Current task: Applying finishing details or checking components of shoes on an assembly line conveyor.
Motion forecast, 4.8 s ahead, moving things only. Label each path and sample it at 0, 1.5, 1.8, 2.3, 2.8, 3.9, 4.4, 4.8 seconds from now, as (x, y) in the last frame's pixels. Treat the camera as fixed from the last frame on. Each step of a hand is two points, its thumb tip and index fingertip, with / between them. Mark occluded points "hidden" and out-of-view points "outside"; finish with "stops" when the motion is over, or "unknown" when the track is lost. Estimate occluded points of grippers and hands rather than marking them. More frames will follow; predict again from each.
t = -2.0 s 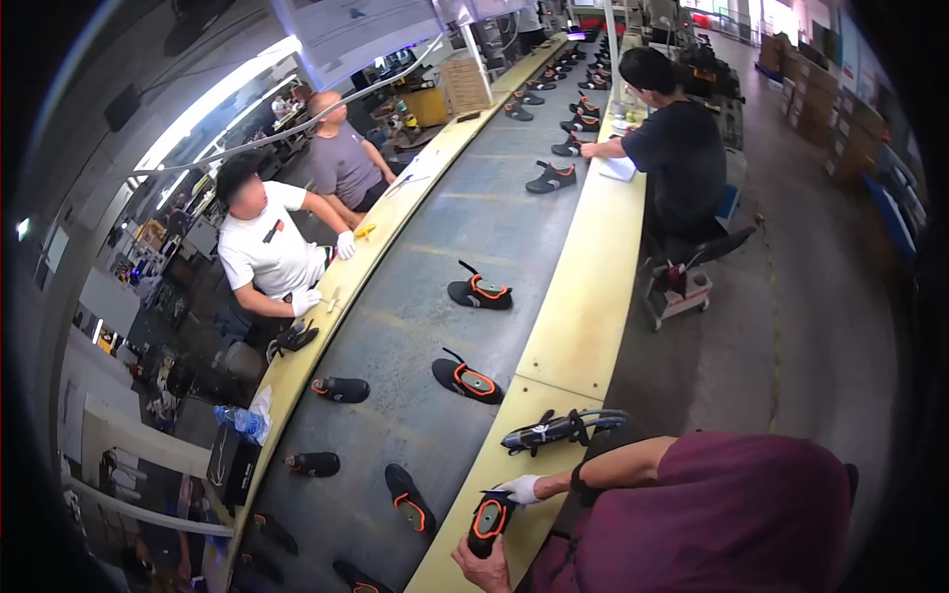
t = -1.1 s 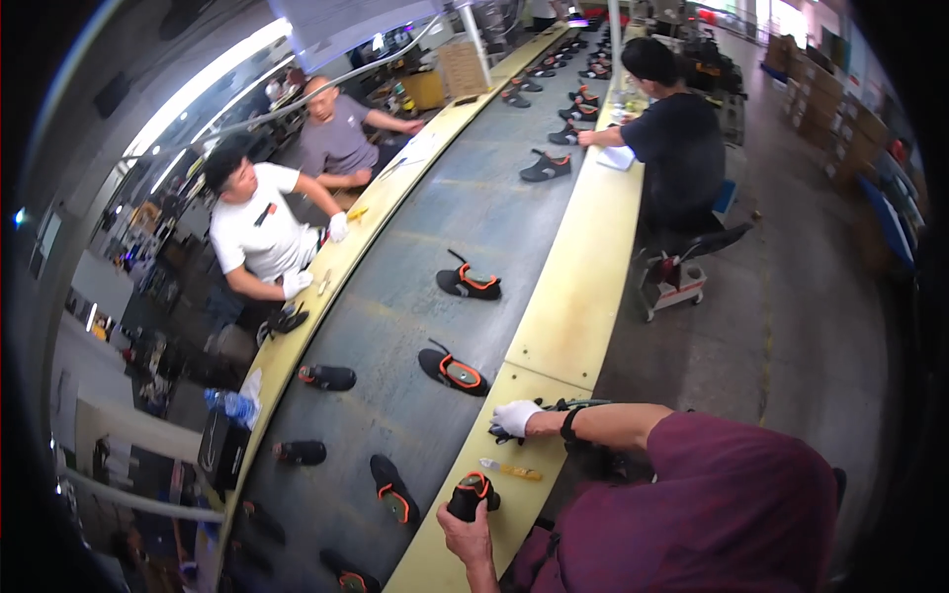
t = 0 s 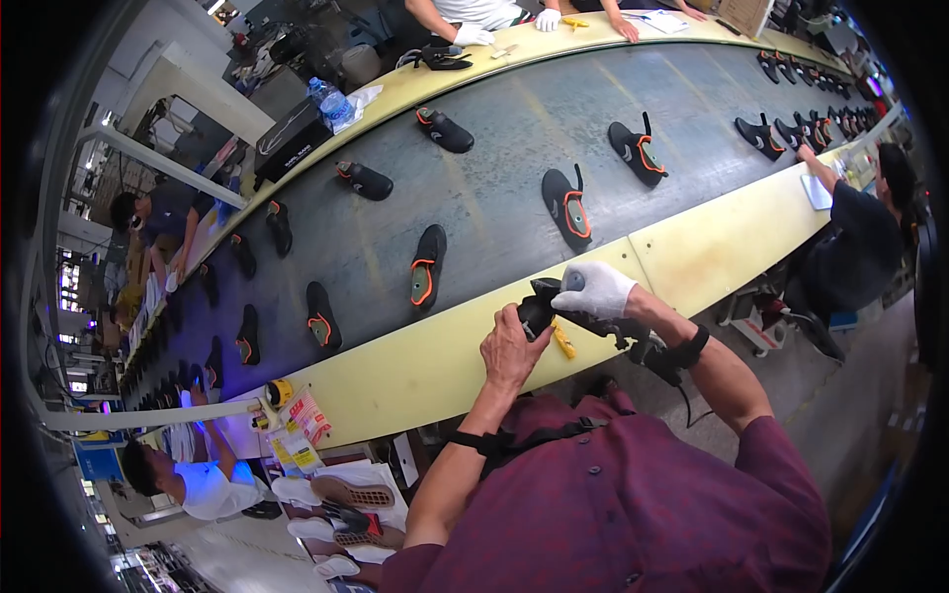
black shoe with orange trim: (532, 317) (354, 273) stops
black shoe with orange trim: (427, 268) (415, 260) (414, 268) (513, 329) (511, 334) (519, 328) stops
yellow-handled knife: (562, 339) (562, 339) (554, 320) (547, 315) (535, 330) hidden (515, 345) (503, 345)
black corded heat gun: (590, 311) (621, 305) stops
left hand: (550, 328)/(515, 307) (427, 298)/(396, 286) (415, 283)/(406, 286) (490, 362)/(489, 328) (503, 362)/(497, 329) (516, 347)/(498, 340) (504, 348)/(487, 326) (493, 353)/(485, 335)
right hand: (555, 303)/(572, 297) (582, 293)/(591, 281) (545, 325)/(553, 313) (549, 323)/(550, 318) (548, 332)/(545, 330) (527, 343)/(528, 341) (519, 353)/(510, 338) (503, 353)/(495, 344)

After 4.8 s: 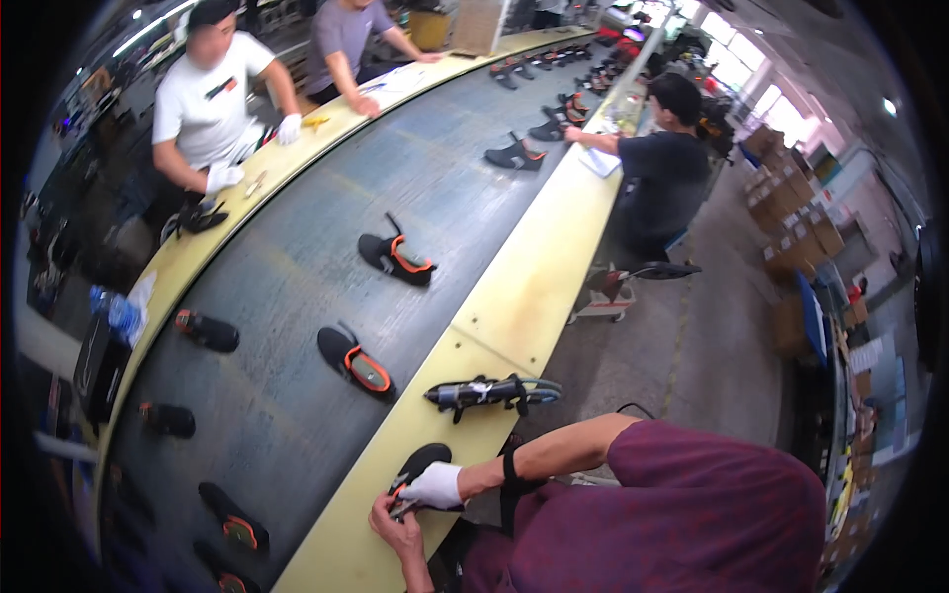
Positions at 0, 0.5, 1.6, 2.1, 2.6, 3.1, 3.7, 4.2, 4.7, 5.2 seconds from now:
yellow-handled knife: (408, 491) (415, 494) (420, 509) (418, 509) (419, 508) (444, 469) (443, 452) (465, 470) (397, 461) (389, 467)
left hand: (405, 503)/(387, 493) (418, 523)/(410, 523) (450, 492)/(442, 489) (413, 512)/(390, 502) (426, 506)/(396, 494) (423, 502)/(397, 493) (424, 500)/(397, 489) (421, 497)/(396, 488) (435, 492)/(402, 486) (433, 485)/(401, 487)
right hand: (414, 501)/(401, 496) (424, 497)/(406, 498) (427, 497)/(418, 494) (423, 497)/(418, 490) (426, 496)/(422, 491) (447, 470)/(450, 458) (452, 474)/(452, 470) (475, 475)/(459, 467) (400, 473)/(405, 462) (403, 480)/(415, 466)

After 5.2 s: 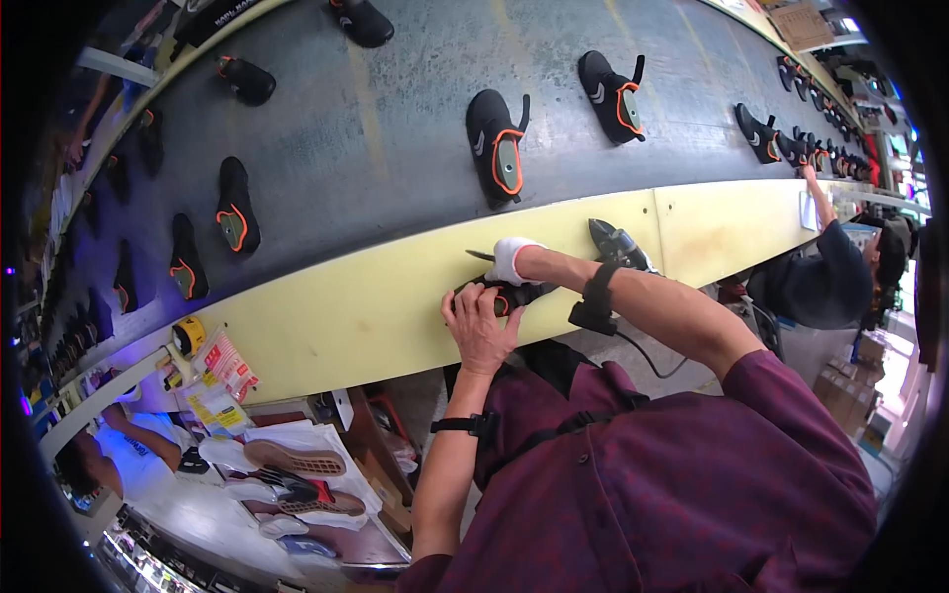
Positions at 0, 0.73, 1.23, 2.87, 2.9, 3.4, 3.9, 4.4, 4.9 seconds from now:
black shoe with orange trim: (501, 292) (517, 296) (526, 302) (515, 298) (517, 297) (555, 305) (539, 302) (554, 301) (546, 312)
yellow-handled knife: (494, 258) (507, 256) (516, 254) stops
black corded heat gun: (621, 252) (621, 252) (621, 252) (616, 242) (614, 241) (637, 265) (637, 265) (629, 270) (639, 275)
left hand: (520, 308)/(495, 287) (490, 330)/(469, 292) (530, 324)/(492, 289) (529, 318)/(489, 289) (528, 315)/(485, 286) (560, 321)/(528, 286) (546, 323)/(508, 290) (555, 318)/(521, 283) (545, 333)/(508, 297)
right hand: (487, 281)/(507, 276) (551, 261)/(563, 256) (554, 252)/(553, 231) (584, 216)/(594, 204) (582, 214)/(593, 199) (557, 276)/(553, 274) (560, 269)/(556, 274) (603, 261)/(614, 250) (597, 257)/(609, 257)

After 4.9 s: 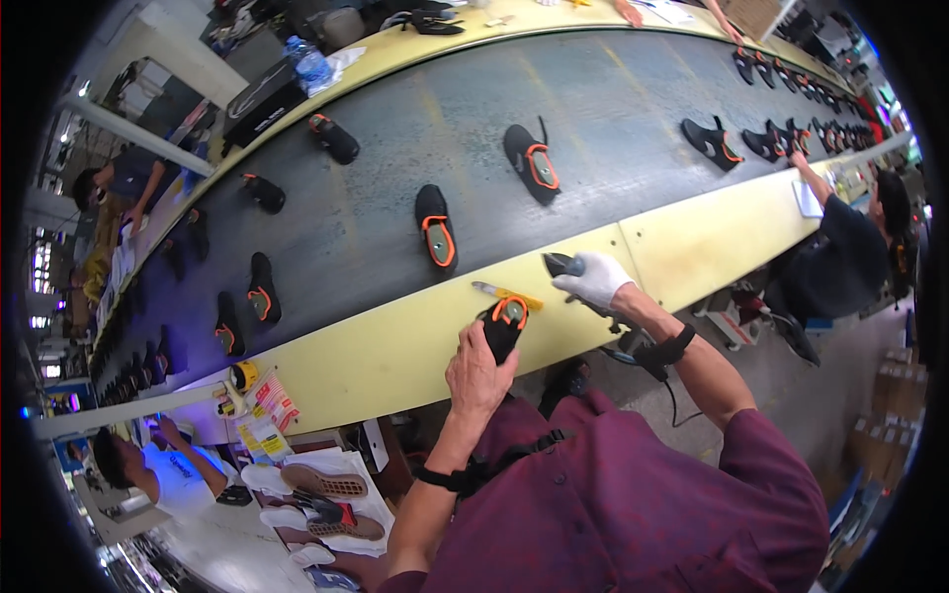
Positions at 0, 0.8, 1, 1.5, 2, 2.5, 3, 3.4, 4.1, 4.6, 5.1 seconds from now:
black shoe with orange trim: (504, 326) (333, 265) (324, 256) stops
black shoe with orange trim: (434, 228) (434, 228) (434, 228) (438, 212) (508, 276) (491, 311) (502, 308) (491, 322) (495, 325) (488, 331) (471, 343)
yellow-handled knife: (509, 295) (509, 295) (487, 269) (517, 299) (571, 313) (527, 325) (516, 323) (517, 314) (511, 317) (503, 323) (499, 331)
left hand: (515, 349)/(479, 321) (334, 279)/(318, 282) (370, 273)/(345, 262) (430, 246)/(417, 239) (480, 338)/(479, 304) (483, 356)/(476, 319) (495, 352)/(480, 319) (491, 321)/(483, 321) (486, 316)/(485, 318) (485, 322)/(489, 318) (508, 347)/(512, 358)
right hand: (554, 281)/(573, 282) (469, 274)/(478, 262) (477, 266)/(487, 257) (528, 308)/(532, 307) (580, 328)/(577, 309) (538, 335)/(534, 329) (526, 333)/(527, 327) (528, 325)/(528, 322) (520, 333)/(512, 315) (521, 331)/(504, 320) (517, 334)/(498, 325)

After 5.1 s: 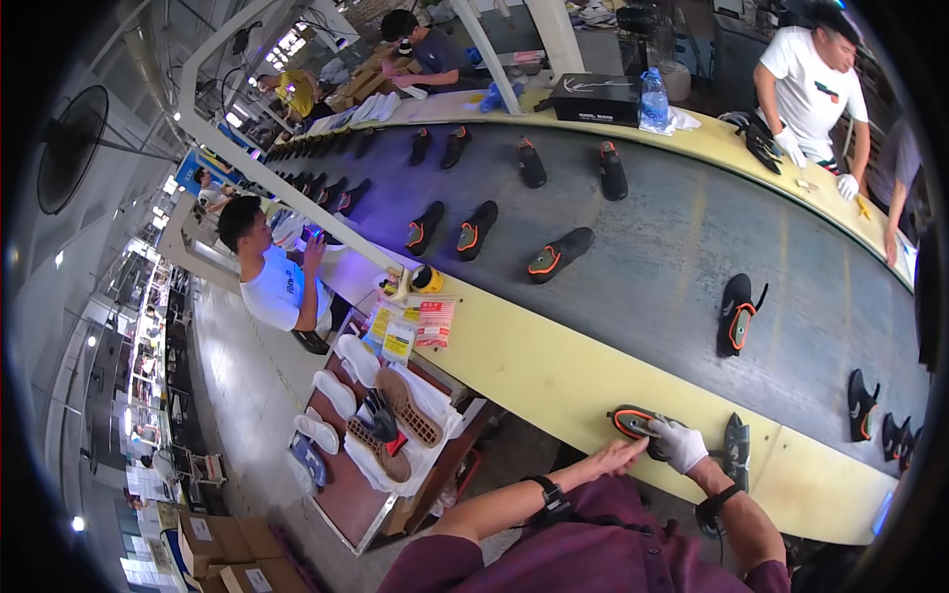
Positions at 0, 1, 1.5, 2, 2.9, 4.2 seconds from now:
black shoe with orange trim: (648, 427) (645, 430) (645, 426) (652, 427) (663, 433) (667, 431)
yellow-handled knife: (652, 433) (637, 444) (636, 438) (633, 435) (678, 460) (673, 472)
left hand: (643, 449)/(633, 458) (640, 469)/(643, 458) (617, 454)/(619, 437) (636, 437)/(648, 417) stops
right hand: (658, 446)/(654, 428) (647, 449)/(654, 443) (649, 444)/(654, 438) (649, 442)/(655, 443) (667, 470)/(674, 471) (654, 479)/(665, 461)

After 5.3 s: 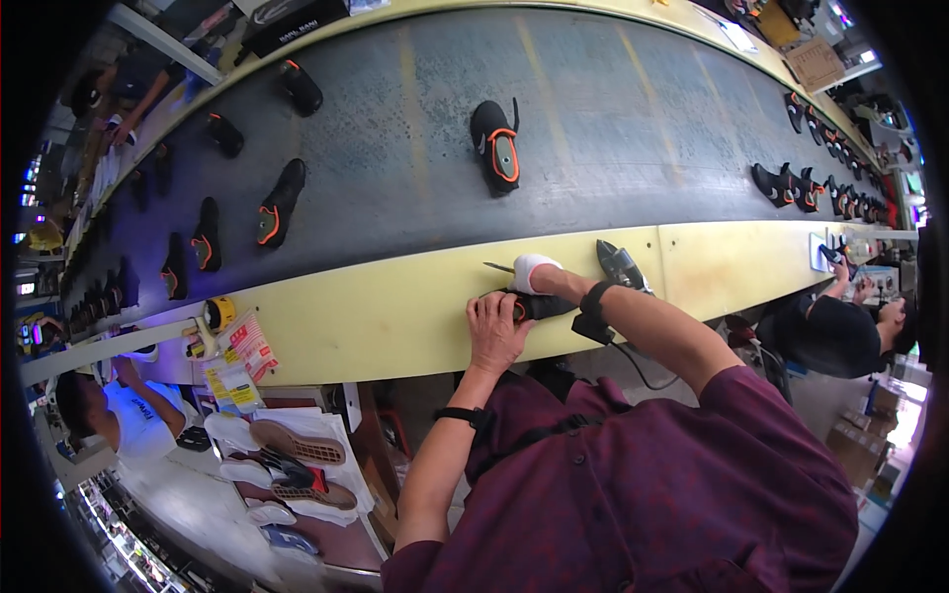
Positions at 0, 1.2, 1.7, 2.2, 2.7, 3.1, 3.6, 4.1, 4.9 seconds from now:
black shoe with orange trim: (529, 304) (539, 325) (565, 308) (565, 293) (522, 323) (418, 246) (387, 172) (379, 184) (379, 184)
black shoe with orange trim: (495, 147) (495, 147) (495, 147) (495, 147) (495, 147) (495, 147) (495, 147) (439, 146) (501, 307)
yellow-handled knife: (509, 270) (543, 261) (540, 272) stops
black corded heat gun: (623, 271) (623, 271) (629, 285) (642, 317) (629, 293) stops
left hand: (532, 322)/(514, 295) (538, 347)/(520, 308) (572, 324)/(551, 287) (576, 307)/(546, 276) (534, 342)/(497, 312) (396, 258)/(400, 260) (421, 192)/(397, 173) (475, 171)/(443, 175) (452, 338)/(461, 304)
right hand: (509, 287)/(521, 281) (550, 281)/(550, 262) (600, 263)/(609, 250) (598, 320)/(611, 291) (589, 276)/(605, 270) (600, 258)/(612, 252) (612, 268)/(621, 259) (608, 267)/(617, 258) (549, 296)/(551, 290)

